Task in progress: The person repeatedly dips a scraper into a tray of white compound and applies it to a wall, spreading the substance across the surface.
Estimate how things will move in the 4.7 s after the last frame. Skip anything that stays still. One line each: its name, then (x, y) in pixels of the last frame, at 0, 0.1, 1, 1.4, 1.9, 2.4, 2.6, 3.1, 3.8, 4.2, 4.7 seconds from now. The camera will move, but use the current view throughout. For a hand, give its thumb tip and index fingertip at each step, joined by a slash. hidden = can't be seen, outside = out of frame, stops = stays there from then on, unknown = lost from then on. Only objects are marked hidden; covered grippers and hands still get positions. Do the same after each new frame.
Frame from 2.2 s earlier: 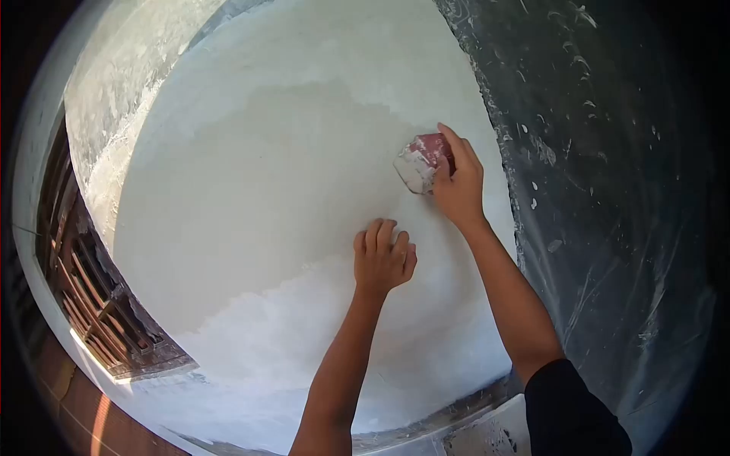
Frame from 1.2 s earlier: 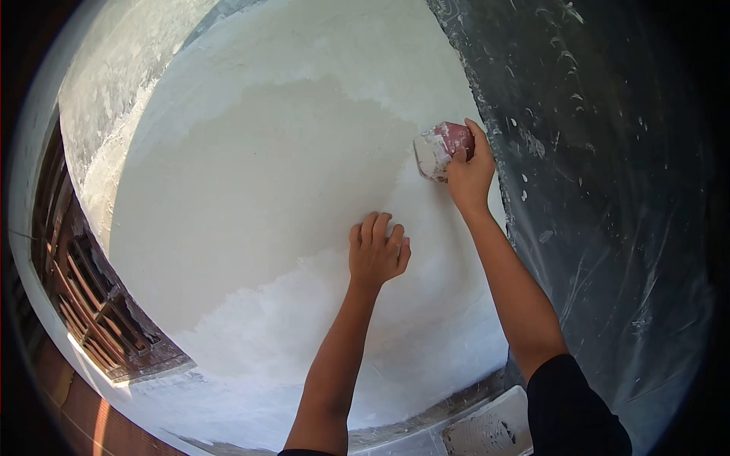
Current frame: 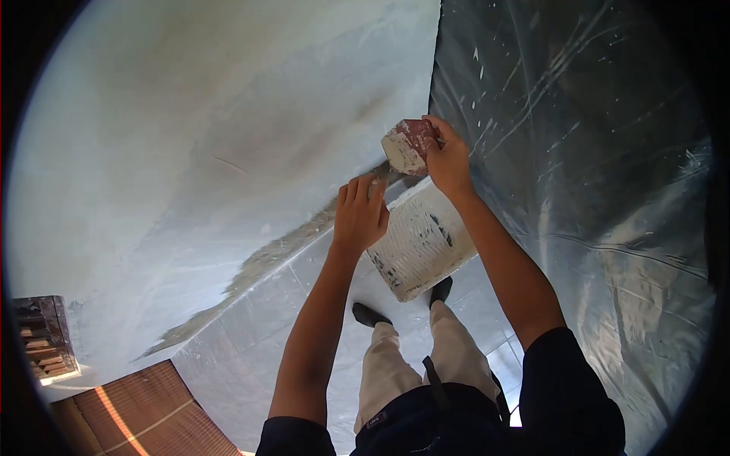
red plastic scraper: (411, 146) (416, 161) (444, 195) (431, 192) (431, 193) (430, 203) (422, 210) (434, 191) (432, 204) (416, 200) (379, 96)
left hand: (380, 203)/(384, 183) (386, 214)/(388, 193) (401, 247)/(397, 228) (397, 252)/(389, 232) (381, 252)/(356, 241) (381, 253)/(357, 243) unknown
right hand: (428, 139)/(425, 118) (432, 156)/(427, 136) (450, 196)/(448, 184) (440, 189)/(435, 179) (440, 187)/(434, 179) (437, 197)/(434, 187) (429, 202)/(427, 193) (445, 186)/(442, 175) (438, 197)/(438, 191) (425, 193)/(421, 187) (398, 102)/(395, 88)

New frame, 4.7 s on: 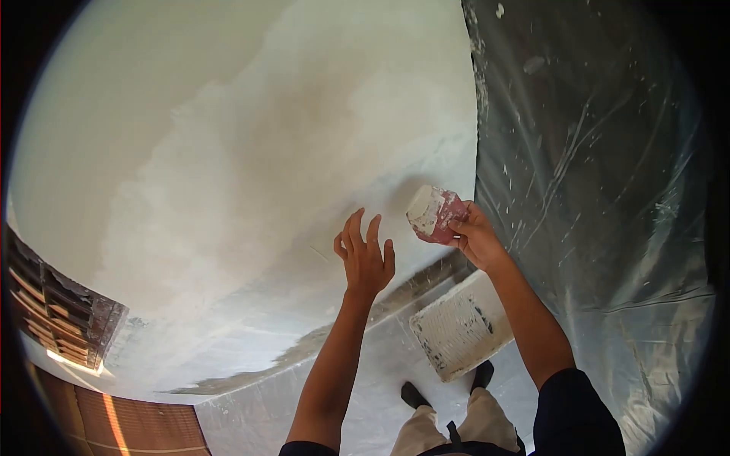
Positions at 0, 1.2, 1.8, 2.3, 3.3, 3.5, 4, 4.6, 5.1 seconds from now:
red plastic scraper: (436, 214) outside outside outside outside outside outside outside outside
left hand: (388, 240)/(375, 215) (308, 64)/(314, 41) (310, 63)/(309, 43) (312, 62)/(328, 25) (309, 64)/(326, 26) (311, 64)/(328, 26) (310, 66)/(320, 32) (309, 65)/(309, 45) (308, 67)/(314, 38)
right hand: (449, 219)/(447, 208) (364, 10)/outside outside outside unknown

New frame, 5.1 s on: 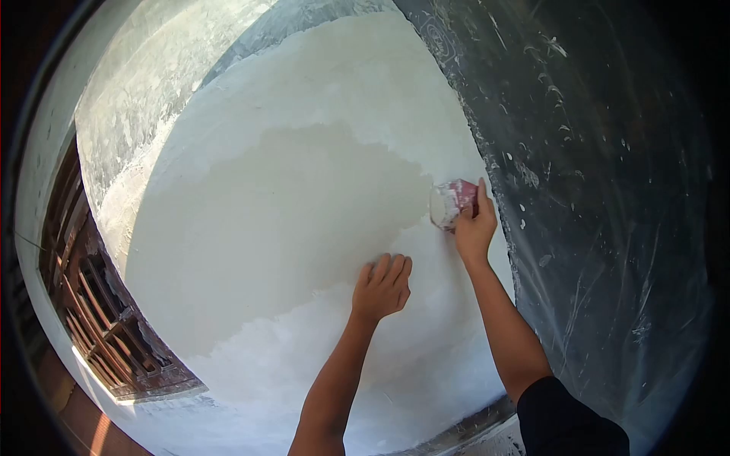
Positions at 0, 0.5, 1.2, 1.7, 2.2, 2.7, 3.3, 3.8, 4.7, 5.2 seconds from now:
red plastic scraper: (454, 205) (414, 210) (418, 190) (445, 171) (444, 200) (410, 223) (409, 212) (464, 183) (483, 300) (501, 387)
right hand: (467, 208)/(479, 178) (434, 210)/(425, 175) (437, 182)/(424, 153) (464, 171)/(465, 135) (459, 203)/(465, 169) (432, 224)/(421, 191) (443, 205)/(438, 170) (481, 187)/(489, 157) (499, 297)/(498, 273) (512, 384)/(514, 370)

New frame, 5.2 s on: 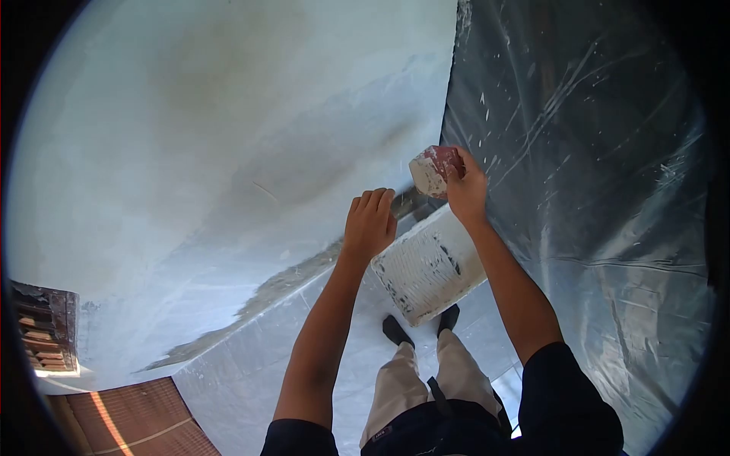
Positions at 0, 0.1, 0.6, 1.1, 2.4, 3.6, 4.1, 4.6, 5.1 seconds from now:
red plastic scraper: (436, 170) (436, 189) (455, 237) (455, 233) (446, 234) (393, 213) (365, 119) hidden outside
left hand: (387, 214)/(393, 194) (390, 228)/(394, 209) (404, 269)/(403, 247) (417, 279)/(416, 257) (401, 276)/(390, 256) (339, 239)/(326, 212) (286, 183)/(269, 145) (172, 9)/outside outside
right hand: (452, 168)/(454, 147) (450, 187)/(451, 170) (462, 237)/(462, 226) (462, 232)/(459, 221) (453, 229)/(452, 223) (405, 214)/(400, 201) (381, 137)/(370, 111) outside outside

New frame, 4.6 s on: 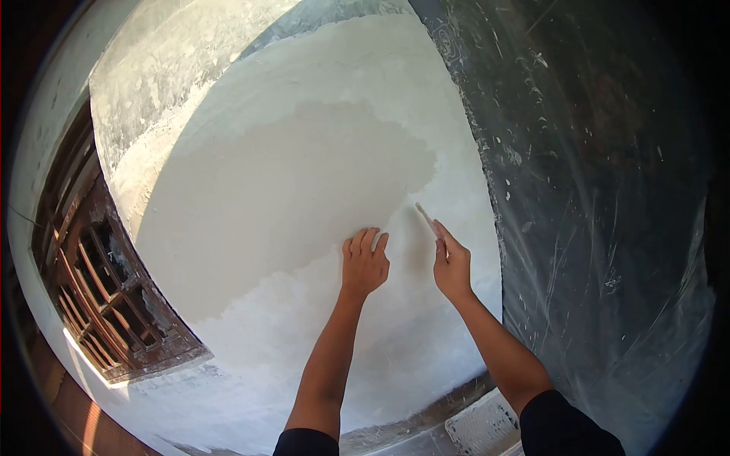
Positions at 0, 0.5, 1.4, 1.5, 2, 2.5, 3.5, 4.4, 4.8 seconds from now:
red plastic scraper: (429, 221) (414, 221) (429, 190) (416, 196) (439, 184) (452, 179) (445, 187) (453, 180) (451, 183)
left hand: (379, 254)/(384, 235) (381, 246)/(385, 234) (392, 248)/(401, 230) stops
right hand: (437, 243)/(438, 221) (416, 245)/(411, 223) (446, 192)/(438, 164) (431, 192)/(417, 167) (455, 185)/(454, 156) (466, 181)/(472, 154) (462, 188)/(465, 161) (468, 184)/(475, 157) (466, 186)/(470, 160)

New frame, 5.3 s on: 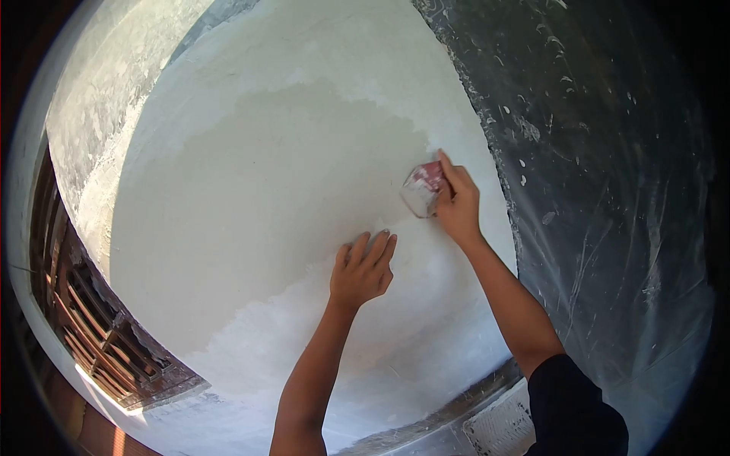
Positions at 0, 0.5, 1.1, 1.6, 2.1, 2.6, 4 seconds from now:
red plastic scraper: (424, 189) (432, 180) (416, 202) (458, 175) (421, 204) (445, 176) (462, 168)
right hand: (445, 185)/(440, 151) (455, 179)/(450, 144) (442, 197)/(433, 164) (478, 176)/(485, 145) (449, 196)/(445, 165) (466, 177)/(469, 143) (478, 171)/(484, 140)

